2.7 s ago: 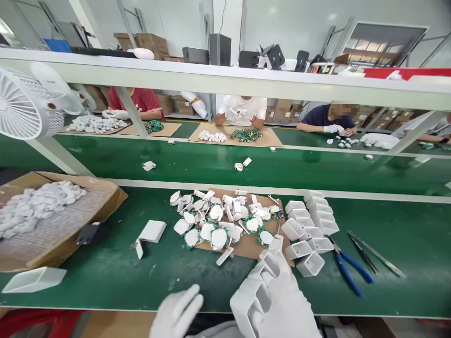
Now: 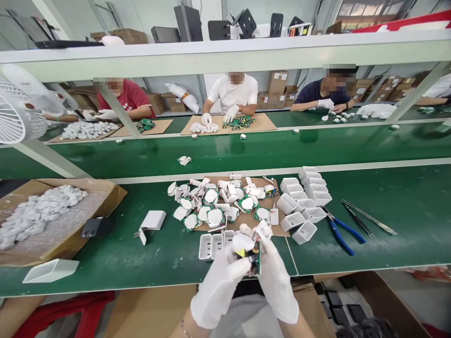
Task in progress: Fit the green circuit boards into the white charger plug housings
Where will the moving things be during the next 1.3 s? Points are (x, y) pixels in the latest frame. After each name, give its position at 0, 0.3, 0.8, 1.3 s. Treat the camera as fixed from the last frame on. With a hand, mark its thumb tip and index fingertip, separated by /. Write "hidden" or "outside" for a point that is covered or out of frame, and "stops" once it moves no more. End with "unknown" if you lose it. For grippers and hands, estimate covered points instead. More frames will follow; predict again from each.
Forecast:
green circuit board with white pad and plug cap: (247, 250) (257, 262) (278, 255) (275, 247)
left hand: (253, 261)/(252, 254) (255, 268)/(265, 276) (254, 283)/(259, 270) (210, 256)/(203, 236)
right hand: (271, 269)/(250, 232) (257, 270)/(254, 237) (292, 253)/(278, 230) (291, 242)/(277, 228)

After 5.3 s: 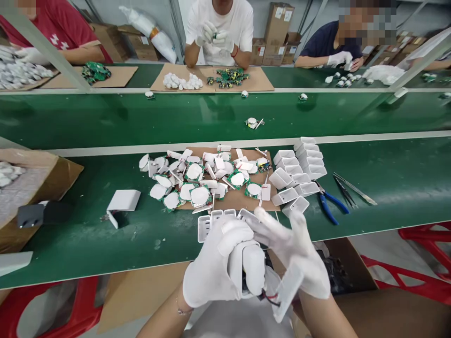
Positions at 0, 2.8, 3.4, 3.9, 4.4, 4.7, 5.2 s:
white charger housing: (238, 268) hidden hidden (232, 231) (250, 232) (250, 234) (241, 232)
green circuit board with white pad and plug cap: (254, 269) hidden hidden (237, 225) (255, 229) (257, 233) (246, 231)
left hand: (260, 269)/(254, 234) (251, 231)/(257, 222) unknown

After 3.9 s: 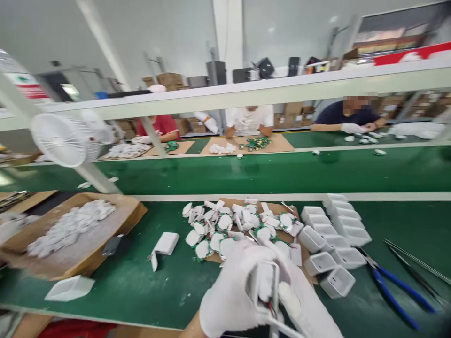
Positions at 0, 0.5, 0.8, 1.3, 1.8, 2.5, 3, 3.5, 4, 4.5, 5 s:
white charger housing: (261, 289) (276, 289) (277, 291) (269, 290) (277, 294) (278, 292) (274, 299) (275, 297) (276, 296) (274, 288) (271, 296)
green circuit board with white pad and plug cap: (266, 284) (281, 286) (283, 292) (274, 290) (287, 296) (287, 292) (280, 300) (279, 298) (278, 293) (276, 288) (274, 300)
left hand: (291, 311)/(279, 263) (278, 288)/(286, 259) (275, 284)/(285, 262) (290, 322)/(282, 262) (301, 324)/(290, 254) (302, 330)/(293, 254) (289, 316)/(289, 272) (289, 318)/(290, 275) (283, 306)/(287, 271) (284, 308)/(286, 267) (275, 305)/(285, 270)
right hand: (280, 277)/(263, 246) (286, 259)/(267, 238) (277, 261)/(266, 250) (288, 263)/(283, 259) (295, 270)/(294, 286) (296, 276)/(289, 264) (275, 277)/(266, 250) (272, 287)/(268, 250) (271, 294)/(265, 247) (274, 286)/(261, 248) (268, 281)/(257, 245)

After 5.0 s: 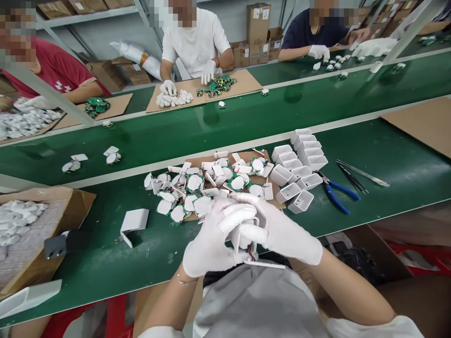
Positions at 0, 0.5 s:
green circuit board with white pad and plug cap: (246, 241) (240, 234)
left hand: (249, 242)/(254, 213) (242, 240)/(245, 212)
right hand: (238, 228)/(224, 198) (251, 223)/(240, 210)

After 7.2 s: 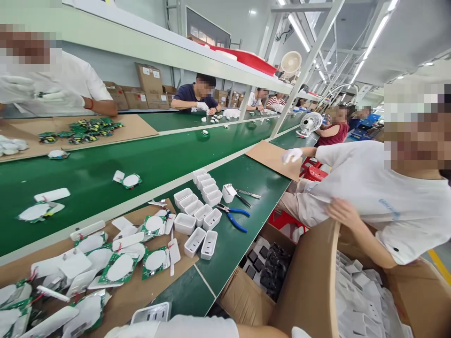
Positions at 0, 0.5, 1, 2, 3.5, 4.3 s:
white charger housing: hidden (9, 256) hidden hidden (92, 200) (92, 200)
white charger housing: (228, 192) (228, 193) (230, 193) (238, 174) (161, 274) outside
right hand: (288, 277)/(249, 293) (223, 193)/(234, 179) (223, 196)/(231, 183) (242, 169)/(236, 167) (156, 291)/(190, 217) outside

